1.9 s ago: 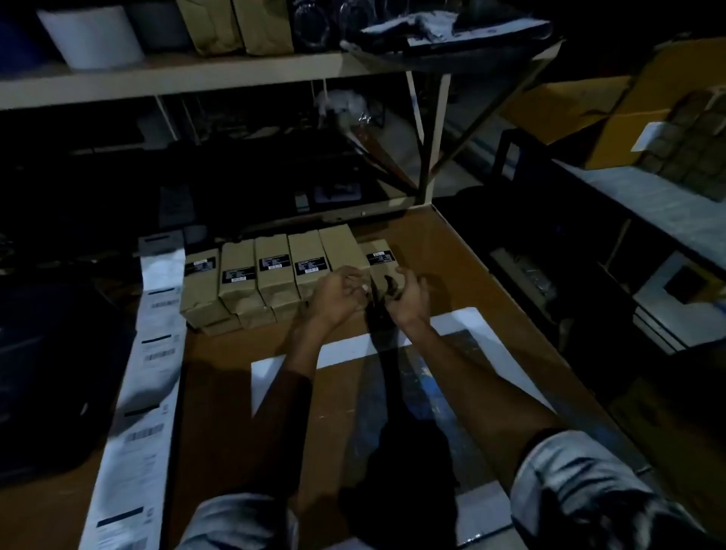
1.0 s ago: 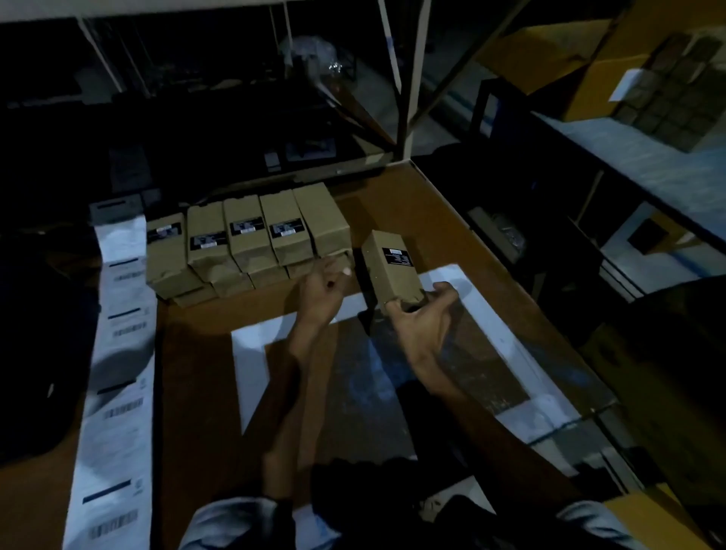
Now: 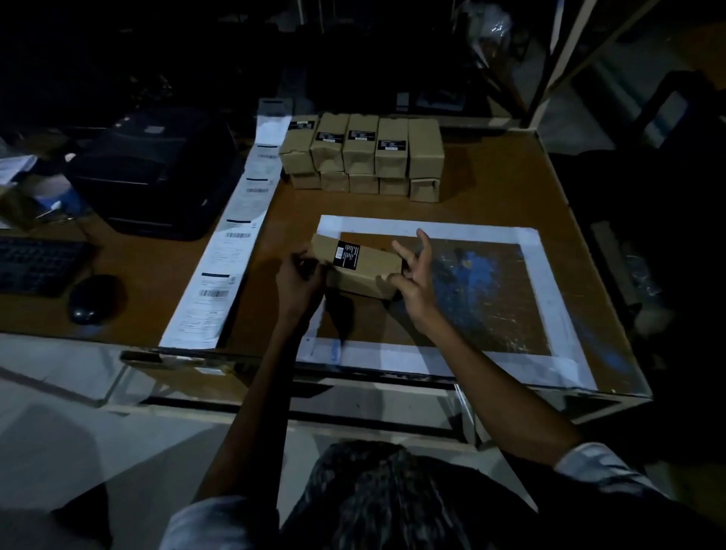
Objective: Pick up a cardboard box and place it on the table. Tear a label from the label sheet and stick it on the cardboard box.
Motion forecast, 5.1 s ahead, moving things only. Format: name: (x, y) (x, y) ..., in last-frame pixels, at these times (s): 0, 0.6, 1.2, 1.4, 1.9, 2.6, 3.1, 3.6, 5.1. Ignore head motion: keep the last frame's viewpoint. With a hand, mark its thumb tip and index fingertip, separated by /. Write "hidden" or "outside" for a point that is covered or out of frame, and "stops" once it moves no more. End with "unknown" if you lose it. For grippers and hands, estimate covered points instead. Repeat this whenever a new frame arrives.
small brown cardboard box: (355, 268) (291, 256) (214, 228) stops
strip of shipping labels: (233, 246) (233, 246) (233, 246) (227, 243) (230, 242) (250, 212) (252, 207) (247, 216) (232, 241)
white barcode shipping label: (204, 308) (204, 308) (204, 308) (211, 309) (219, 309) (230, 284) (216, 279) (181, 288) (228, 310)
left hand: (326, 263)/(312, 256) (297, 266)/(280, 252) (215, 266)/(215, 259) (212, 259)/(211, 254) (214, 264)/(220, 256) (222, 243)/(212, 226) (228, 248)/(218, 227) (232, 237)/(206, 268) (243, 235)/(235, 250)
right hand: (387, 275)/(418, 236) (360, 251)/(380, 228) (232, 269)/(252, 265) (226, 279)/(245, 269) (219, 269)/(225, 261) (251, 234)/(252, 242) (251, 241)/(252, 245) (237, 249)/(232, 245) (251, 280)/(249, 280)

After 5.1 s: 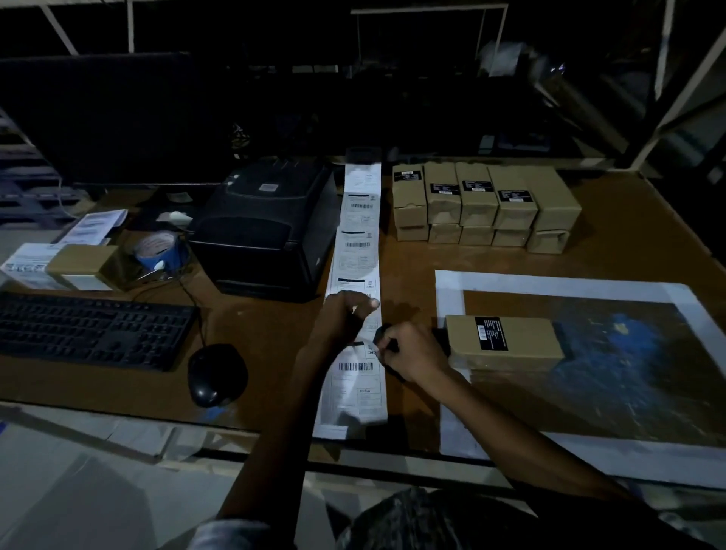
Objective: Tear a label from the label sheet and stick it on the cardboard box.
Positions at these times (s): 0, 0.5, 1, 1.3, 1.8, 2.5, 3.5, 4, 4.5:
white barcode shipping label: (355, 383) (383, 372) (394, 329) (449, 326) (448, 372) (571, 344) (523, 341) (533, 344) (529, 345)
right hand: (381, 349)/(377, 349) (393, 347)/(384, 350) (426, 309)/(425, 311) (452, 290)/(450, 284) (469, 322)/(472, 316) (573, 365)/(578, 371) (531, 361)/(521, 367) (544, 362)/(535, 366) (542, 363)/(531, 365)

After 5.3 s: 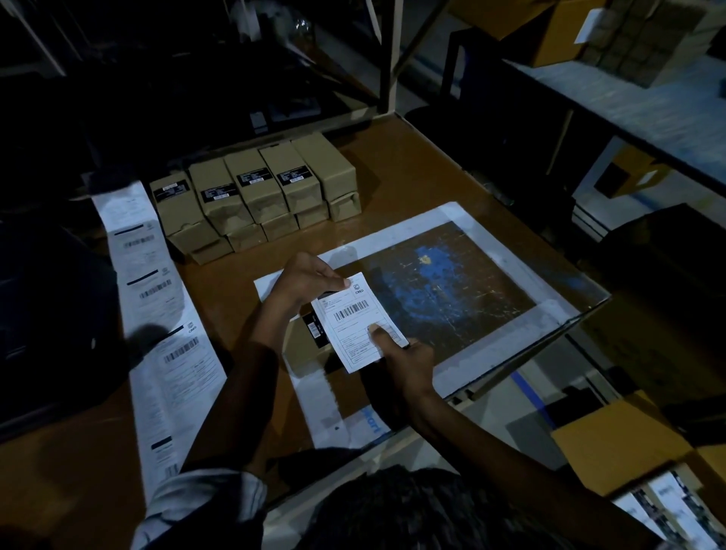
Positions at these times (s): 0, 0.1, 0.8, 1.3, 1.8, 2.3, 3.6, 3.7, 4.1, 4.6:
white barcode shipping label: (358, 322) (358, 322) (359, 322) (359, 323) (358, 325) (358, 325) (350, 314) (346, 313) (348, 315) (350, 320)
left hand: (349, 286)/(344, 284) (350, 286)/(344, 284) (348, 287)/(342, 287) (348, 288)/(342, 286) (348, 290)/(343, 288) (347, 296)/(341, 294) (302, 313)/(279, 285) (302, 316)/(281, 286) (301, 316)/(283, 285) (302, 322)/(286, 286)
right hand: (370, 335)/(365, 340) (372, 335)/(366, 338) (370, 334)/(367, 342) (370, 335)/(367, 341) (371, 336)/(369, 342) (376, 332)/(390, 361) (312, 340)/(315, 301) (323, 333)/(323, 297) (319, 337)/(318, 302) (352, 322)/(354, 287)

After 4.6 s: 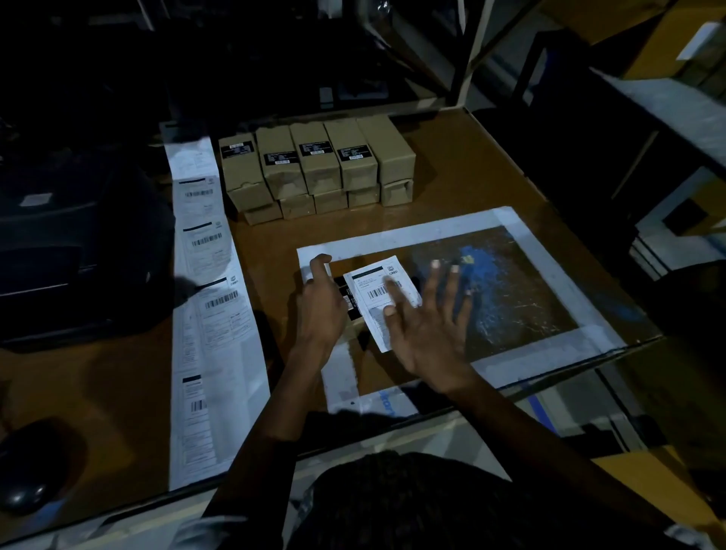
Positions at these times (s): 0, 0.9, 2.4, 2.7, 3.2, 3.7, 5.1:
left hand: (336, 296)/(328, 258) (363, 276)/(368, 268) (345, 276)/(348, 280) (347, 275)/(349, 281) (344, 278)/(348, 288) (346, 277)/(350, 284) (357, 328)/(352, 294)
right hand: (387, 304)/(394, 271) (388, 273)/(379, 263) (383, 264)/(382, 269) (374, 274)/(369, 274) (355, 283)/(363, 283) (398, 256)/(403, 266) (413, 325)/(409, 275)

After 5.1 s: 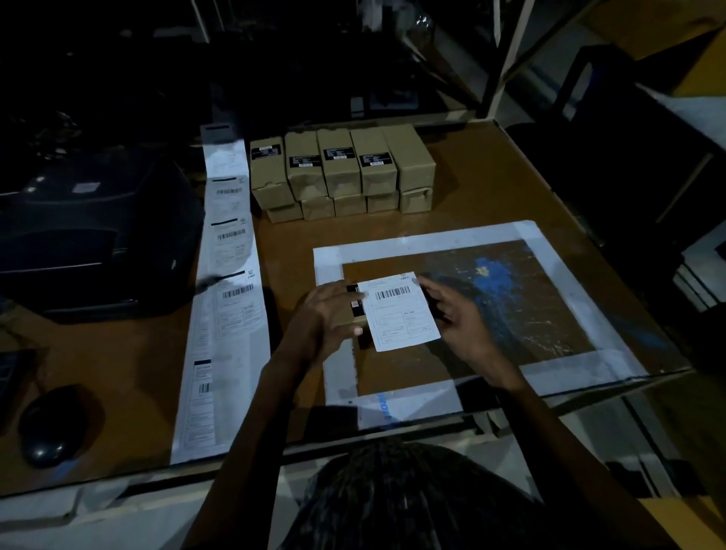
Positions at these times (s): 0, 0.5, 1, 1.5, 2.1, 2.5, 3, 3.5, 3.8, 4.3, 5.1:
small brown cardboard box: (374, 308) (377, 301) (375, 299) (376, 300) (376, 300) (377, 302) (376, 301) (369, 291) stops
white barcode shipping label: (398, 311) (394, 275) (392, 265) (392, 277) (392, 290) (390, 294) (392, 292) (382, 285) stops
left hand: (362, 329)/(360, 296) (360, 295)/(360, 295) (373, 310)/(379, 254) (371, 313)/(385, 279) (378, 308)/(388, 277) (377, 310)/(382, 282) (377, 312)/(366, 312) (368, 307)/(357, 261) (377, 310)/(355, 255) stops
right hand: (418, 331)/(417, 281) (417, 289)/(419, 282) (407, 303)/(406, 243) (404, 317)/(395, 280) (403, 308)/(396, 268) (411, 309)/(401, 276) (414, 311)/(413, 298) (362, 307)/(371, 271) (383, 296)/(395, 263) (390, 294)/(403, 261) (401, 296)/(416, 264)

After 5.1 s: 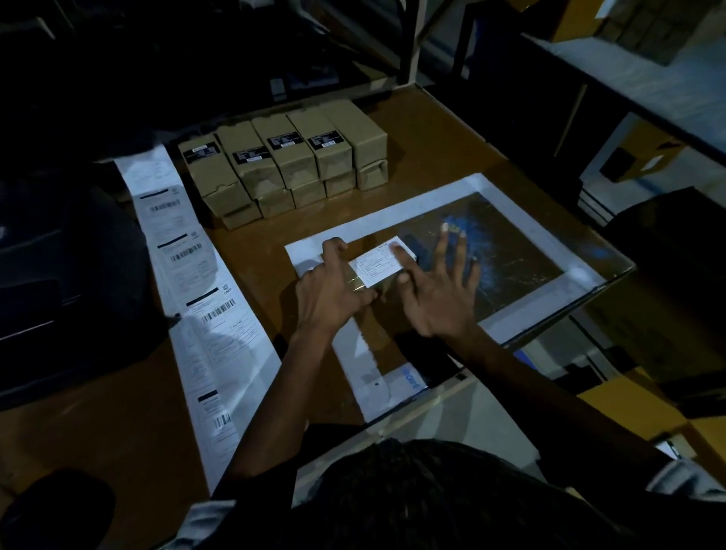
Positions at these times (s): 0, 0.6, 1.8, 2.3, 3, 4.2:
small brown cardboard box: (368, 273) (377, 279) (377, 275) (374, 275) (372, 275) (393, 287)
white barcode shipping label: (381, 262) (390, 267) (388, 263) (386, 261) (387, 263) (416, 289)
left hand: (374, 289)/(343, 244) (393, 279)/(375, 257) (382, 281)/(364, 256) (378, 286)/(365, 257) (379, 292)/(355, 268) (415, 280)/(410, 264)
right hand: (401, 268)/(405, 234) (403, 272)/(413, 249) (415, 278)/(407, 258) (419, 271)/(406, 260) (388, 278)/(389, 239) (415, 321)/(424, 279)

